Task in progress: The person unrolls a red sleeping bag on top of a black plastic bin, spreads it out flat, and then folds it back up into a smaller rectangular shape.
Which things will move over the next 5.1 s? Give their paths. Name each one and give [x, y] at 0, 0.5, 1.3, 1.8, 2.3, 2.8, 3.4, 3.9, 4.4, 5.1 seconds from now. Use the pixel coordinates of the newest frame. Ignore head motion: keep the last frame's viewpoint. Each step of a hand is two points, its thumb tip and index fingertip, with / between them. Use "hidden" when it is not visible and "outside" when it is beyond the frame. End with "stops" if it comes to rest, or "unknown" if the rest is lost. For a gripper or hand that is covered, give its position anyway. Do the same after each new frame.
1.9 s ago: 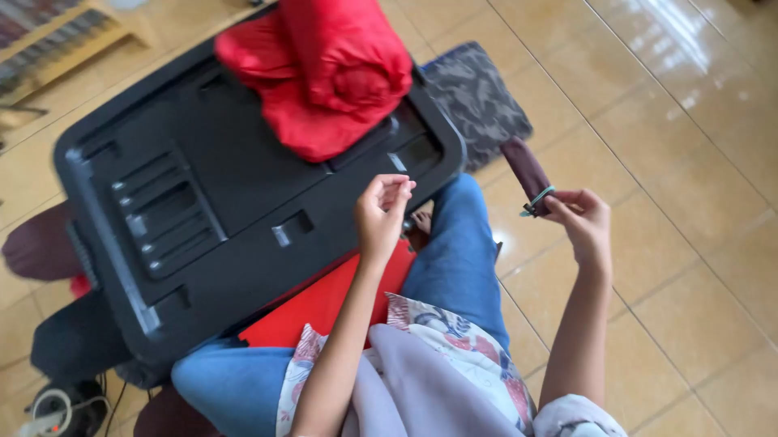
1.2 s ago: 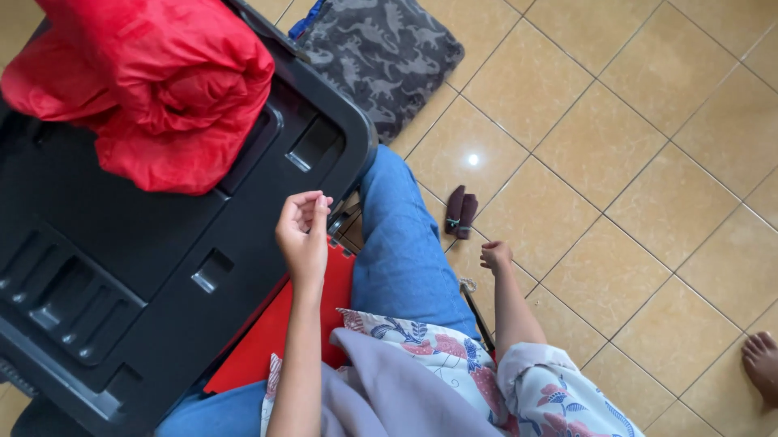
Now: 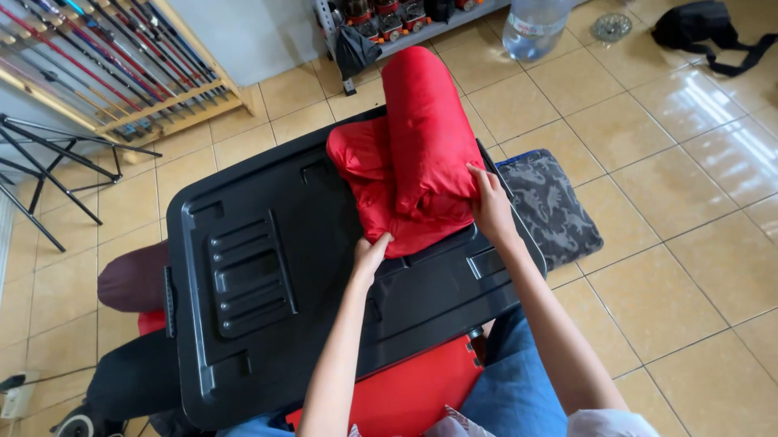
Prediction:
red sleeping bag: [413, 158] [328, 232] [209, 338] [229, 332] [293, 304] [287, 307] [275, 316] [284, 313] [324, 301] [360, 282]
left hand: [392, 237]/[384, 236] [313, 319]/[306, 312] [215, 425]/[142, 434] [258, 377]/[235, 361] [370, 340]/[327, 296] [350, 339]/[318, 309] [348, 351]/[314, 319] [406, 356]/[361, 303] [459, 337]/[427, 282] [440, 322]/[446, 300]
right hand: [475, 199]/[466, 164] [397, 281]/[381, 247] [316, 369]/[291, 343] [307, 367]/[285, 330] [398, 335]/[397, 326] [401, 324]/[385, 277] [393, 348]/[390, 299] [429, 350]/[420, 301] [485, 321]/[504, 278] [539, 282]/[563, 268]

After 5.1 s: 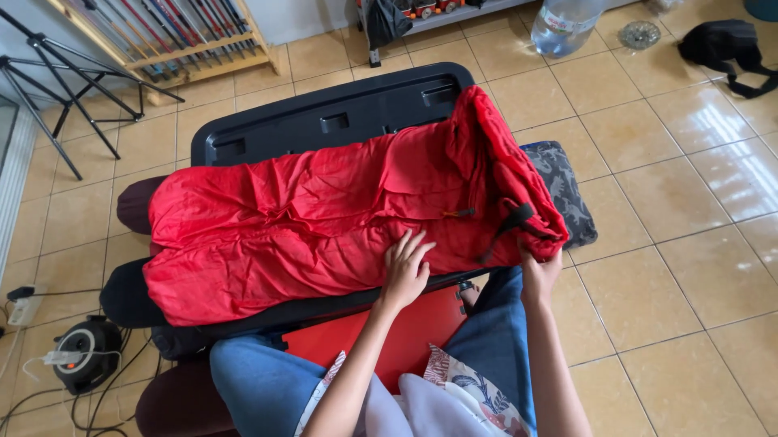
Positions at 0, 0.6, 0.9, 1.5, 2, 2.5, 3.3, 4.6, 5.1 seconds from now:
red sleeping bag: [359, 218] [366, 215] [367, 216] [331, 245] [329, 253] [334, 250] [335, 245] [344, 243] [332, 249]
left hand: [427, 264]/[435, 245] [320, 266]/[315, 245] [195, 298]/[153, 316] [118, 351]/[114, 356] [302, 316]/[298, 295] [298, 307]/[280, 281] [314, 304]/[298, 280] [183, 322]/[173, 307] [161, 355]/[160, 342]
right hand: [521, 237]/[545, 227] [528, 224]/[529, 208] [534, 217]/[575, 211] [528, 211]/[551, 206] [351, 299]/[342, 279] [380, 286]/[380, 258] [390, 287]/[387, 269] [490, 223]/[486, 197] [522, 236]/[509, 203]

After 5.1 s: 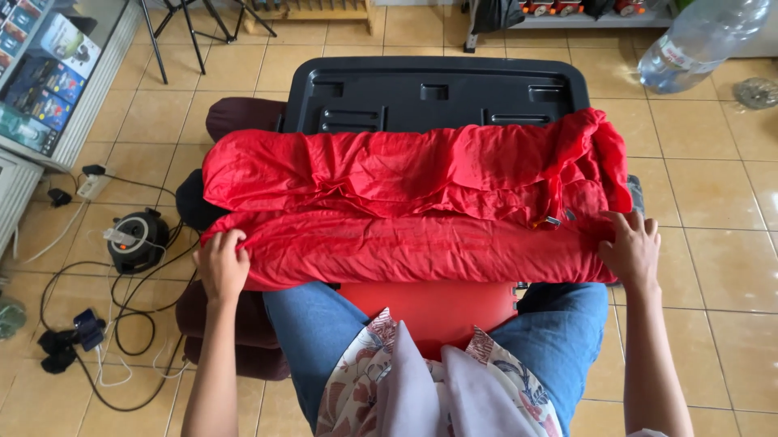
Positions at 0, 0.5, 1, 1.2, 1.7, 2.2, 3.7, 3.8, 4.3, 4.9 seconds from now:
red sleeping bag: [419, 204] [423, 232] [420, 233] [420, 233] [422, 231] [432, 197] [434, 167] [435, 166] [439, 159] [437, 148]
left hand: [239, 253]/[243, 240] [212, 308]/[222, 297] [309, 257]/[315, 248] [374, 236]/[377, 219] [328, 201]/[336, 168] [315, 116]/[317, 97] [354, 131]/[351, 111] [329, 131]/[324, 112] [411, 115]/[415, 93] [310, 92]/[297, 81]
right hand: [610, 247]/[606, 212] [629, 326]/[642, 328] [554, 267]/[544, 259] [473, 252]/[474, 232] [546, 166]/[542, 154] [560, 109]/[559, 76] [526, 127]/[538, 110] [550, 128]/[562, 114] [439, 107]/[439, 86] [542, 85]/[572, 78]

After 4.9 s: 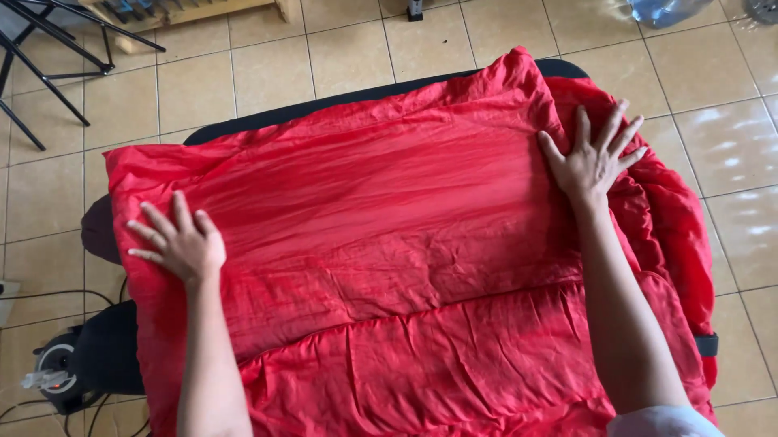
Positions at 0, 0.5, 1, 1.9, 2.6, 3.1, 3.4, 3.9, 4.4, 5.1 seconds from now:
red sleeping bag: [407, 261] [407, 283] [419, 289] [419, 330] [418, 355] [416, 351] [434, 336] [439, 336] [434, 330] [412, 330]
left hand: [200, 210]/[176, 193] [159, 241]/[148, 250] [200, 209]/[159, 197] outside outside/[373, 410] outside/[296, 421] [317, 429]/[283, 410] [501, 401]/[491, 363] [353, 348]/[310, 316] outside
right hand: [542, 133]/[581, 106] [559, 168]/[576, 157] [534, 162]/[564, 117] outside/[662, 432] outside/[431, 408] [558, 423]/[572, 383] [602, 387]/[621, 358] [556, 375]/[574, 338] [553, 373]/[568, 334] [548, 375]/[565, 336]

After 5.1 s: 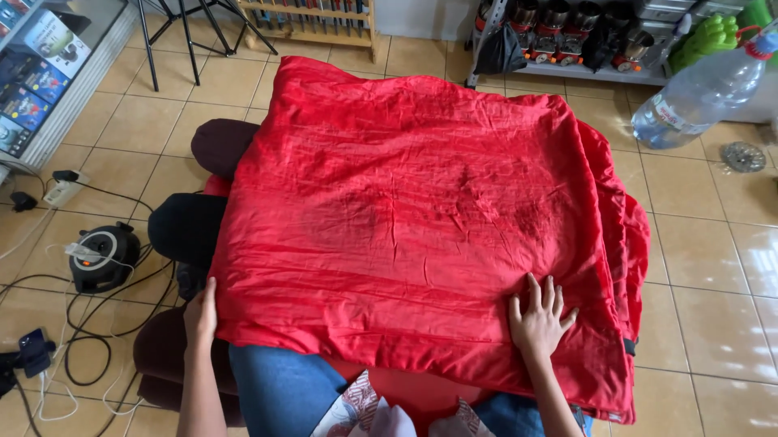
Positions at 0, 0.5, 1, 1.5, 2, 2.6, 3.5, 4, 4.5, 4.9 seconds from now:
red sleeping bag: [428, 231] [423, 242] [416, 236] [422, 234] [431, 243] [420, 243] [420, 247] [428, 244] [412, 242] [411, 251]
left hand: [211, 277]/[224, 295] [182, 315]/[165, 309] [395, 278]/[394, 263] [414, 300]/[416, 285] [436, 319]/[429, 293] [490, 292]/[501, 257] [232, 272]/[190, 252] [376, 268]/[348, 240] [102, 234]/[78, 239] [140, 251]/[108, 235]
right hand: [513, 298]/[531, 275] [518, 302]/[533, 280] [604, 353]/[631, 345] [607, 361]/[601, 385] [490, 339]/[482, 315] [570, 373]/[559, 364] [514, 323]/[519, 306] [483, 299]/[490, 280] stops

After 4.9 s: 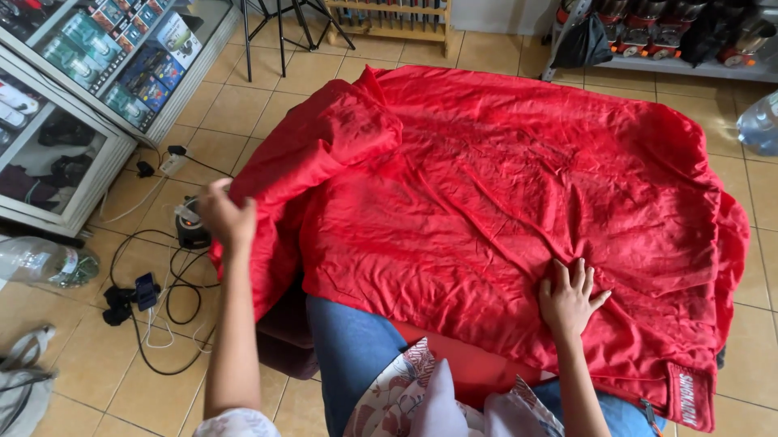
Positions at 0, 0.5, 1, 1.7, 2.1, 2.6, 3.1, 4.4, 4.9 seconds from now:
red sleeping bag: [480, 225] [471, 218] [468, 205] [460, 211] [465, 212] [467, 214] [478, 195] [481, 184] [472, 198]
left hand: [249, 202]/[228, 184] [346, 187]/[345, 174] [269, 157]/[247, 140] [490, 271]/[491, 244] [416, 266]/[414, 239] [462, 236]/[473, 212] [483, 186]/[483, 162] [404, 140]/[394, 127] [443, 217]/[445, 194]
right hand: [546, 282]/[556, 264] [544, 284]/[558, 261] [545, 282]/[558, 260] [562, 288]/[561, 268] [622, 292]/[640, 284] [542, 257]/[545, 232] [562, 205]/[569, 180] [590, 162]/[607, 150] [525, 237]/[531, 214]

